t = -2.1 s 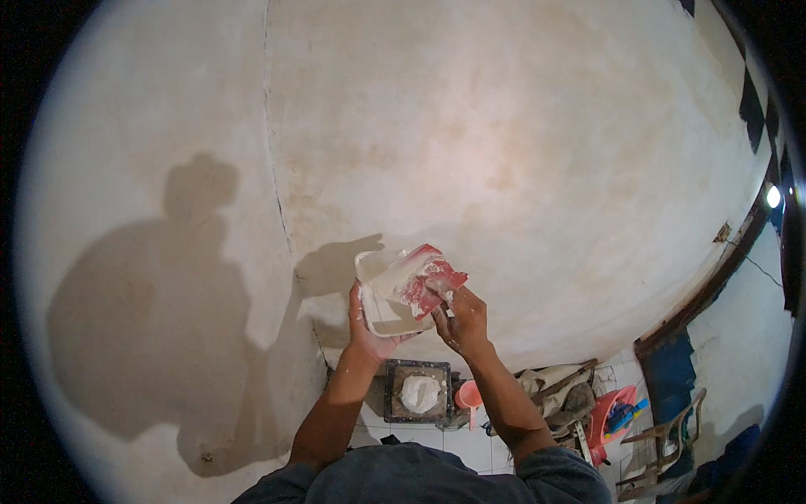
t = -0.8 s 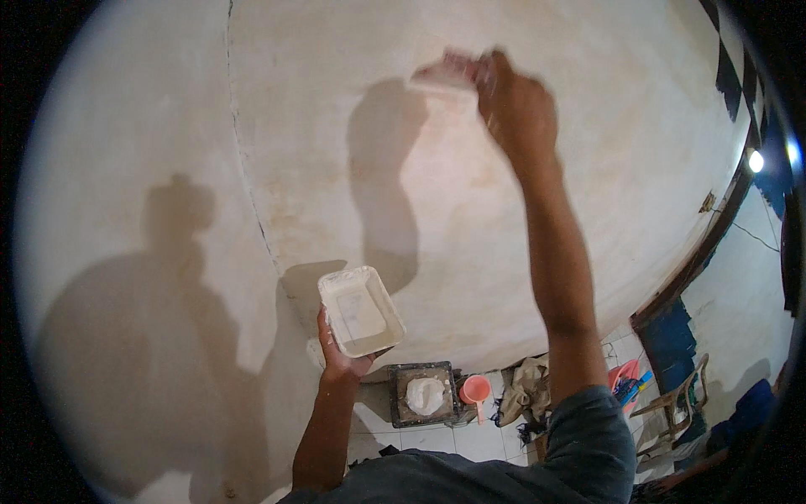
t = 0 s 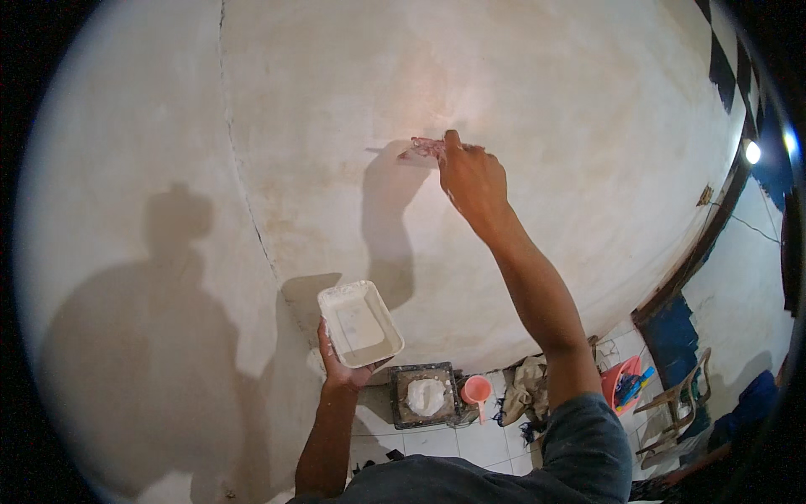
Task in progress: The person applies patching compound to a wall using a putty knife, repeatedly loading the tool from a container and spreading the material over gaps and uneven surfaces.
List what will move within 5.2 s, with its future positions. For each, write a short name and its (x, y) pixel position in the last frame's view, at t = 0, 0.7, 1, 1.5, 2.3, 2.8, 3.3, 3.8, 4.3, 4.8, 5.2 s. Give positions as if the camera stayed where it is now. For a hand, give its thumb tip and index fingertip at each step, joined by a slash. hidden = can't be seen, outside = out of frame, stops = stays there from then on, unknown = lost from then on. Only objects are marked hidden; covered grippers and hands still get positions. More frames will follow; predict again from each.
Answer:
white plastic tray: (360, 324) (361, 323) (366, 325) (372, 333) (372, 340) (371, 341) (373, 342) (372, 345) (385, 342) (377, 341) (401, 342)
red putty knife: (424, 151) (402, 94) (465, 19) (465, 104) (414, 220) (417, 125) (327, 101) (494, 122) (354, 44) (559, 159) (457, 316)
left hand: (319, 321)/(355, 306) (320, 322)/(358, 305) (323, 325)/(359, 307) (332, 329)/(368, 315) (331, 334)/(364, 316) (332, 338)/(366, 323) (335, 337)/(370, 322) (329, 342)/(363, 321) (339, 339)/(375, 320) (332, 340)/(363, 320) (361, 335)/(395, 320)
right hand: (448, 149)/(453, 139) (427, 84)/(433, 73) (489, 2)/outside (475, 115)/(482, 110) (424, 241)/(415, 224) (415, 154)/(411, 140) (344, 138)/(328, 130) (500, 164)/(482, 150) (377, 75)/(360, 61) (576, 185)/(574, 167) (478, 311)/(474, 297)

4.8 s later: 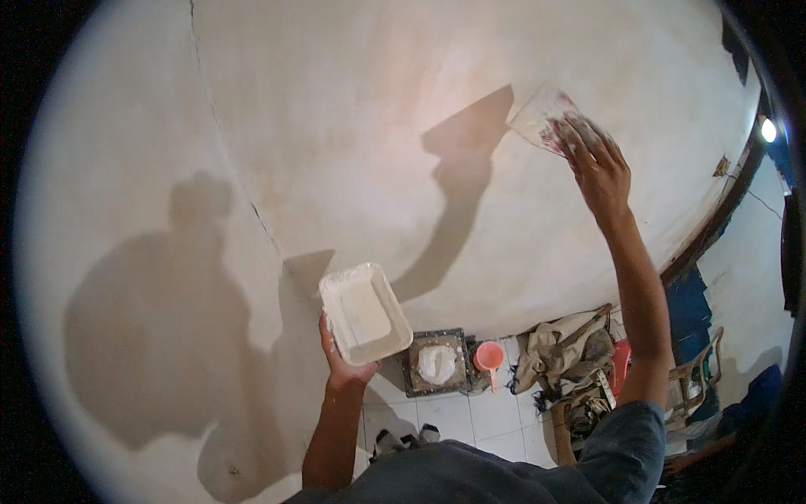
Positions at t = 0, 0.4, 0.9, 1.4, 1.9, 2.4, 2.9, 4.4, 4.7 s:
white plastic tray: (365, 314) (390, 314) (408, 313) (427, 320) (403, 319) (369, 327) (343, 350) (336, 354) (337, 354)
red putty knife: (547, 120) (440, 289) (436, 313) (431, 305) (435, 308) (437, 295) (418, 286) (441, 232) (438, 284)
left hand: (320, 315)/(352, 294) (349, 309)/(383, 292) (380, 301)/(414, 290) (401, 298)/(433, 290) (370, 305)/(402, 296) (334, 321)/(363, 310) (304, 347)/(331, 329) (296, 354)/(321, 334) (299, 352)/(326, 332)
right hand: (567, 147)/(563, 129) (461, 284)/(459, 268) (454, 306)/(455, 293) (445, 306)/(446, 287) (452, 304)/(463, 290) (449, 303)/(457, 293) (418, 293)/(424, 284) (447, 251)/(446, 239) (443, 284)/(443, 281)

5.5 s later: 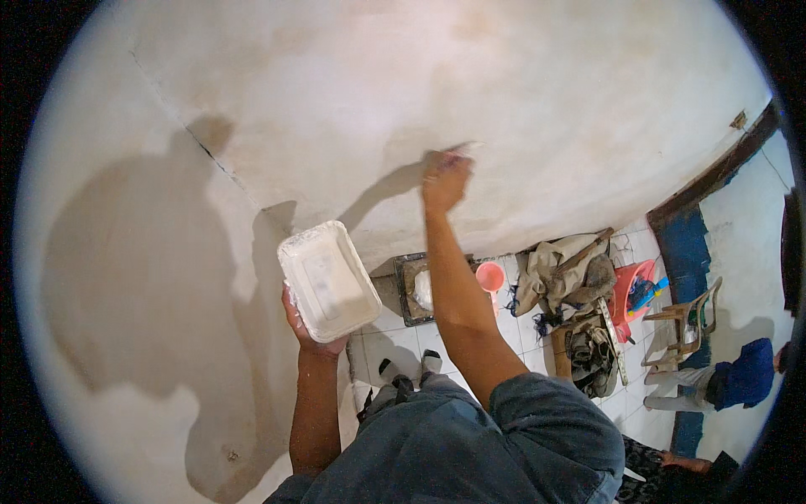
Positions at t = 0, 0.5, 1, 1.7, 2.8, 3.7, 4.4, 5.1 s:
white plastic tray: (329, 281) (320, 289) (314, 290) (314, 292) (376, 268) (413, 266) (424, 269) (441, 278)
red putty knife: (458, 152) (450, 202) (452, 120) (426, 205) (409, 219) (447, 250) (450, 257) (445, 259)
left hand: (277, 292)/(303, 264) (274, 296)/(300, 268) (270, 299)/(295, 269) (273, 301)/(296, 276) (333, 271)/(362, 247) (375, 264)/(406, 242) (387, 265)/(416, 244) (410, 268)/(438, 250)
right hand: (427, 170)/(443, 166) (447, 203)/(451, 201) (431, 145)/(446, 136) (421, 215)/(423, 210) (434, 213)/(436, 192) (457, 248)/(456, 230) (467, 257)/(467, 233) (463, 256)/(457, 233)

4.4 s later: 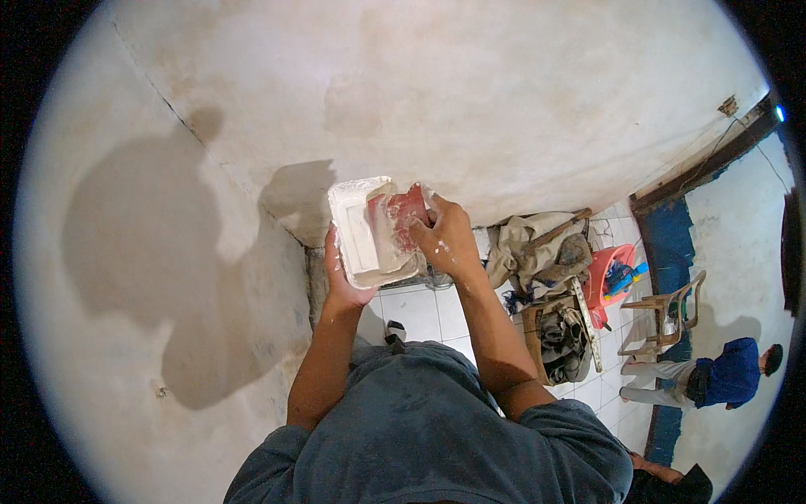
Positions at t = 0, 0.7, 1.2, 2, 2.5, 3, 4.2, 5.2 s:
white plastic tray: (370, 234) (388, 245) (362, 244) (298, 261) (295, 251) (293, 245) (294, 238) (299, 234)
red putty knife: (397, 223) (393, 225) (415, 224) (416, 141) (423, 136) (398, 163) (437, 168) (468, 146)
left hand: (330, 227)/(365, 207) (354, 232)/(387, 215) (317, 242)/(353, 221) (259, 267)/(285, 244) (256, 253)/(283, 231) (253, 246)/(281, 223) (250, 239)/(280, 217) (257, 236)/(287, 213)
right hand: (413, 223)/(419, 198) (411, 223)/(410, 198) (433, 224)/(434, 207) (425, 142)/(425, 138) (432, 140)/(429, 136) (408, 161)/(404, 162) (434, 166)/(434, 167) (457, 135)/(456, 139)

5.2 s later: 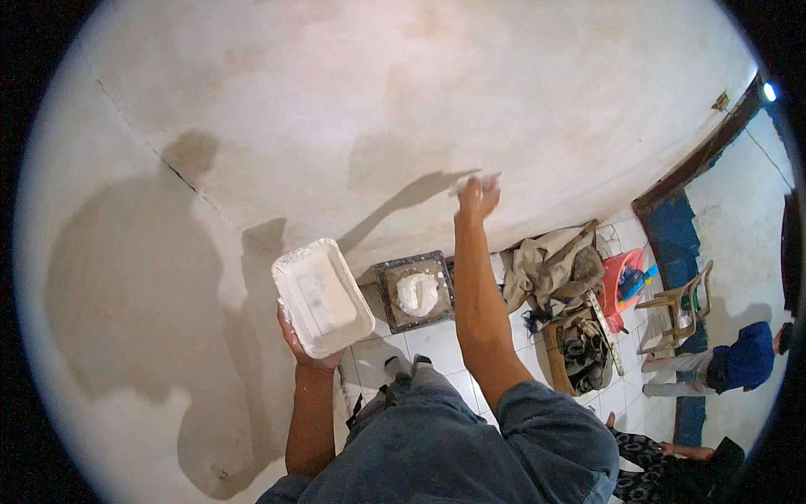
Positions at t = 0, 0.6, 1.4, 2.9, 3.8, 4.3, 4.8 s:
white plastic tray: (322, 297) (317, 303) (321, 300) (311, 302) (272, 309) (273, 308) (281, 303)
red putty knife: (475, 183) (438, 198) (357, 232) (328, 268) (334, 187) (382, 149) (439, 101)
left hand: (279, 304)/(306, 276) (272, 314)/(301, 286) (282, 309)/(307, 279) (275, 300)/(305, 275) (239, 314)/(260, 292) (236, 314)/(258, 291) (239, 309)/(266, 280)
right hand: (463, 173)/(462, 176) outside (379, 222)/(375, 210) (344, 262)/(344, 252) (343, 188)/(344, 179) (392, 140)/(391, 139) (459, 98)/(460, 103)

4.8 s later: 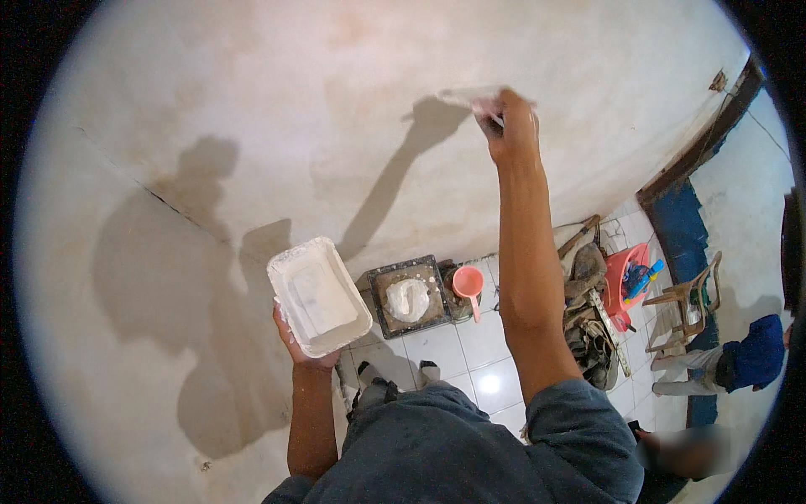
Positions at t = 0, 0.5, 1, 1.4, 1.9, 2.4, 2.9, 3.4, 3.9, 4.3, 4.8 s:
red putty knife: (482, 100) (527, 108) (529, 122) (306, 168) (441, 170) (460, 132) (502, 149) (570, 131) (442, 124) (454, 151) (374, 152)
left hand: (274, 302)/(303, 273) (278, 306)/(307, 275) (266, 309)/(293, 282) (274, 311)/(293, 289) (275, 305)/(296, 283) (272, 302)/(296, 278) (270, 300)/(296, 273) (275, 292)/(304, 266) (274, 307)/(297, 285) (273, 301)/(297, 277) (273, 308)/(295, 286)
right hand: (502, 98)/(503, 102) (539, 108)/(538, 107) (516, 135)/(529, 131) (304, 199)/(313, 177) (445, 156)/(443, 159) (471, 131)/(469, 135) (505, 136)/(502, 141) (567, 136)/(575, 135) (430, 146)/(440, 133) (452, 168)/(449, 164) (371, 173)/(383, 161)

